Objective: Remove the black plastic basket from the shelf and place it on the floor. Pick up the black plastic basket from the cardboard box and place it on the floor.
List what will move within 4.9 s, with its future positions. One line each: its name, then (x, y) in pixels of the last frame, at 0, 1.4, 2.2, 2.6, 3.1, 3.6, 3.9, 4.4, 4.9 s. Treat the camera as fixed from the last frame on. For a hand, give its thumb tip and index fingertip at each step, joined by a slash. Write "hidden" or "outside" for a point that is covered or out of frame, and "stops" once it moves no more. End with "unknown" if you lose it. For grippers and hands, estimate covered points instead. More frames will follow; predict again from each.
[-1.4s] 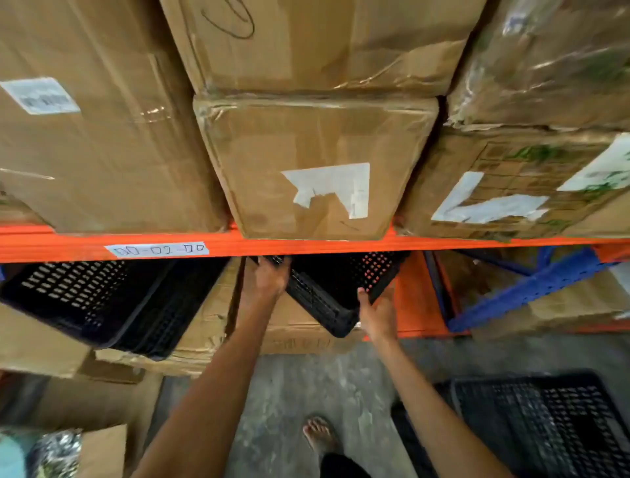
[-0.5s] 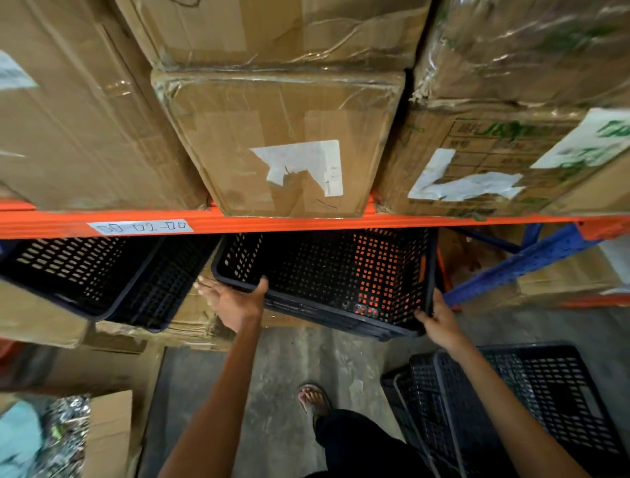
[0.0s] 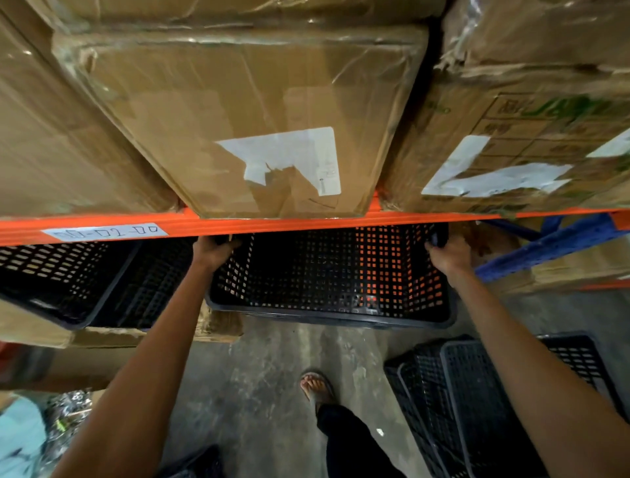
black perforated plastic basket: (330, 271) (319, 404) (315, 379) (307, 359) stops
black perforated plastic basket: (89, 281) (89, 281) (89, 281) (89, 281) (89, 281) (89, 281) (158, 231) (160, 234) (142, 263)
left hand: (240, 241)/(230, 237) (230, 443)/(221, 441) (252, 418)/(237, 415) outside outside (18, 373)/(12, 369) (58, 302)/(41, 302) (61, 316)/(39, 308) outside
right hand: (425, 243)/(438, 238) (387, 423)/(397, 408) (364, 402)/(374, 387) outside/(332, 451) (222, 474)/(230, 428) (130, 322)/(150, 305) (118, 258)/(148, 246) (126, 262)/(153, 251) (107, 281)/(148, 271)

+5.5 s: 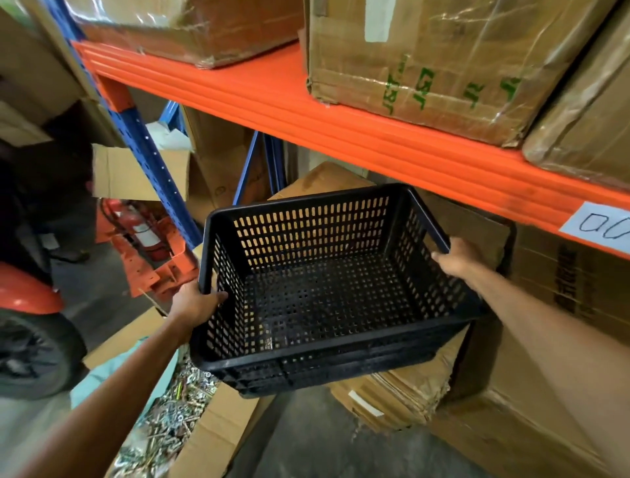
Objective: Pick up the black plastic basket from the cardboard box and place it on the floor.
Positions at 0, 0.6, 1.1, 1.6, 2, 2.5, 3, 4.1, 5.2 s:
black perforated plastic basket: (333, 291) (364, 388) outside outside outside outside outside outside outside
left hand: (224, 297)/(213, 292) (162, 451)/(170, 414) outside outside outside outside outside outside outside
right hand: (432, 250)/(448, 242) (604, 427)/(586, 407) outside outside outside outside outside outside outside

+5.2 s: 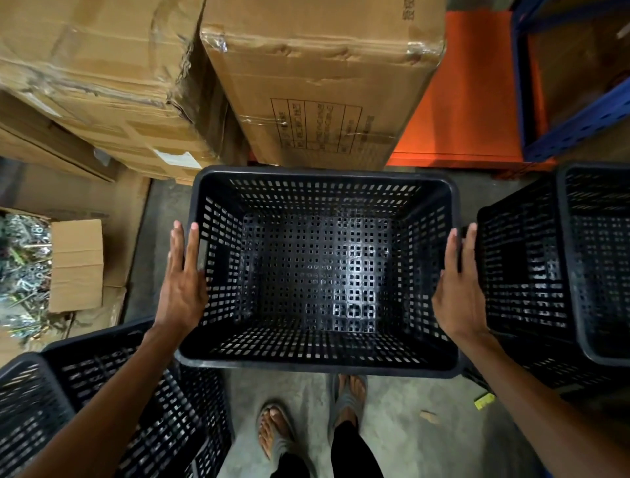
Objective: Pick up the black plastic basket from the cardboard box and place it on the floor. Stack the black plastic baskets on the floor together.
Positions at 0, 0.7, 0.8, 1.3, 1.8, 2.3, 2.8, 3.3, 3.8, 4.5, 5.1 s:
black perforated plastic basket: (323, 271) (321, 279) (323, 281) (323, 275) (322, 277) (320, 281) (321, 284) (320, 295) (319, 294) (298, 274) (298, 274)
left hand: (207, 265)/(192, 227) (199, 266)/(193, 225) (196, 268)/(193, 226) (203, 267)/(194, 229) (195, 279)/(187, 235) (194, 279)/(192, 233) (184, 290)/(189, 234) (180, 297)/(188, 246) (190, 287)/(191, 245) (307, 383)/(303, 322) outside/(627, 314)
right hand: (438, 279)/(454, 230) (446, 297)/(457, 244) (445, 301)/(451, 244) (441, 305)/(444, 240) (445, 289)/(455, 242) (439, 291)/(437, 244) (438, 311)/(429, 257) (438, 324)/(426, 267) (437, 320)/(429, 261) outside/(614, 409) outside

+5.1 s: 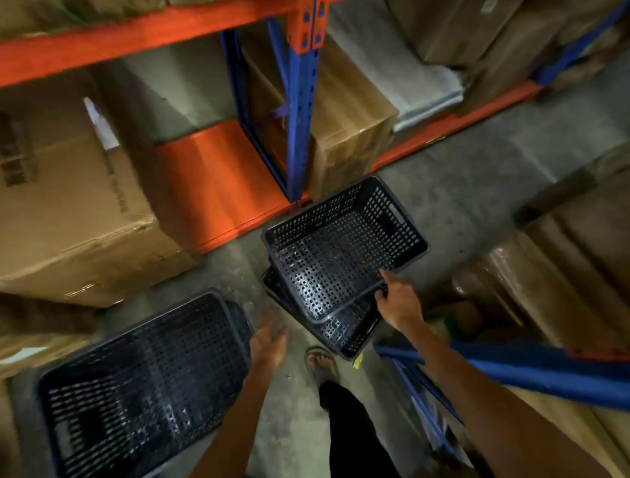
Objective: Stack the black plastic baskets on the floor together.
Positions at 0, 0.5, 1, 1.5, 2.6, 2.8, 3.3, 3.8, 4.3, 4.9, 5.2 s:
black perforated plastic basket: (343, 246) (333, 260) (343, 259) (314, 242) (161, 376) (150, 379) (153, 380) (145, 387) (136, 390) stops
left hand: (285, 328)/(273, 313) (298, 277)/(276, 274) (286, 266)/(281, 271) (199, 264)/(190, 253) outside outside outside outside outside outside outside
right hand: (378, 291)/(384, 270) (396, 225)/(408, 204) (423, 215)/(426, 212) (444, 222)/(448, 219) (225, 348)/(239, 333) (216, 354)/(231, 337) (218, 355)/(232, 336) (214, 365)/(229, 342) (206, 371)/(193, 329) (216, 360)/(200, 319) (221, 361)/(197, 319)

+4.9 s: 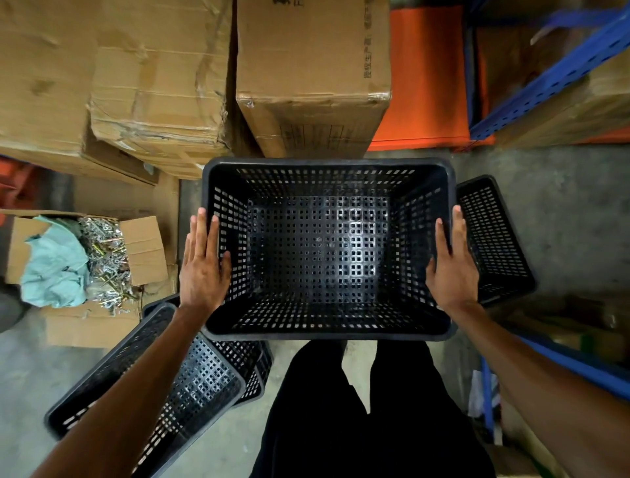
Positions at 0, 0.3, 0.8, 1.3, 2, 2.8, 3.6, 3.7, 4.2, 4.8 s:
black perforated plastic basket: (328, 249) (331, 251) (333, 253) (324, 306) stops
black perforated plastic basket: (492, 241) (492, 241) (492, 241) (492, 241) (492, 241) (471, 241) outside outside outside (361, 357)
left hand: (226, 250)/(211, 218) (223, 248)/(207, 217) (221, 247)/(204, 218) (243, 242)/(223, 209) (533, 198)/(530, 185) (445, 196)/(441, 192) outside outside (606, 134)/(556, 72) outside
right hand: (434, 264)/(442, 223) (434, 266)/(438, 221) (440, 266)/(442, 220) (438, 254)/(464, 218) (550, 304)/(573, 298) (498, 296)/(499, 306) outside outside unknown

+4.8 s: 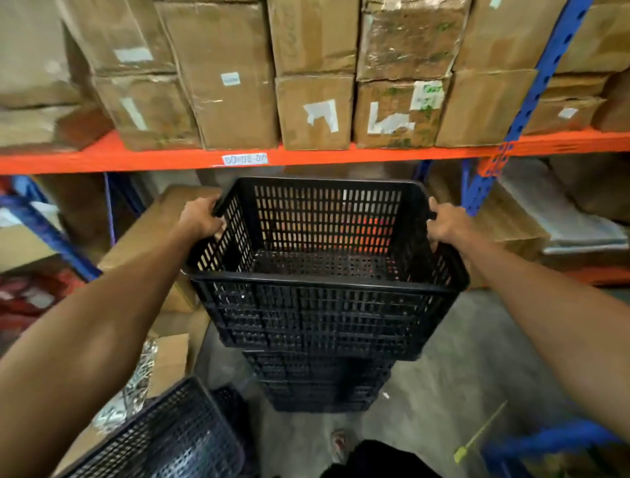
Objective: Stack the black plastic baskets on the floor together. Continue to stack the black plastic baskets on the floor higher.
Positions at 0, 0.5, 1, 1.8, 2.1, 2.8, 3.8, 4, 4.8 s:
black perforated plastic basket: (325, 264) (322, 265) (326, 270) (325, 269) (323, 269) (322, 271) (319, 274) (310, 268) (310, 268)
left hand: (221, 221)/(221, 210) (229, 235)/(230, 222) (230, 245)/(229, 233) (230, 238)/(225, 218) (229, 239)/(228, 218) (236, 241)/(233, 219) (241, 261)/(231, 226) (241, 255)/(232, 223) outside
right hand: (429, 223)/(432, 200) (408, 227)/(411, 207) (411, 234)/(414, 213) (411, 230)/(413, 211) (410, 230)/(413, 211) (399, 253)/(411, 221) (396, 255)/(409, 219) (387, 243)/(402, 220) (105, 385)/(113, 363)

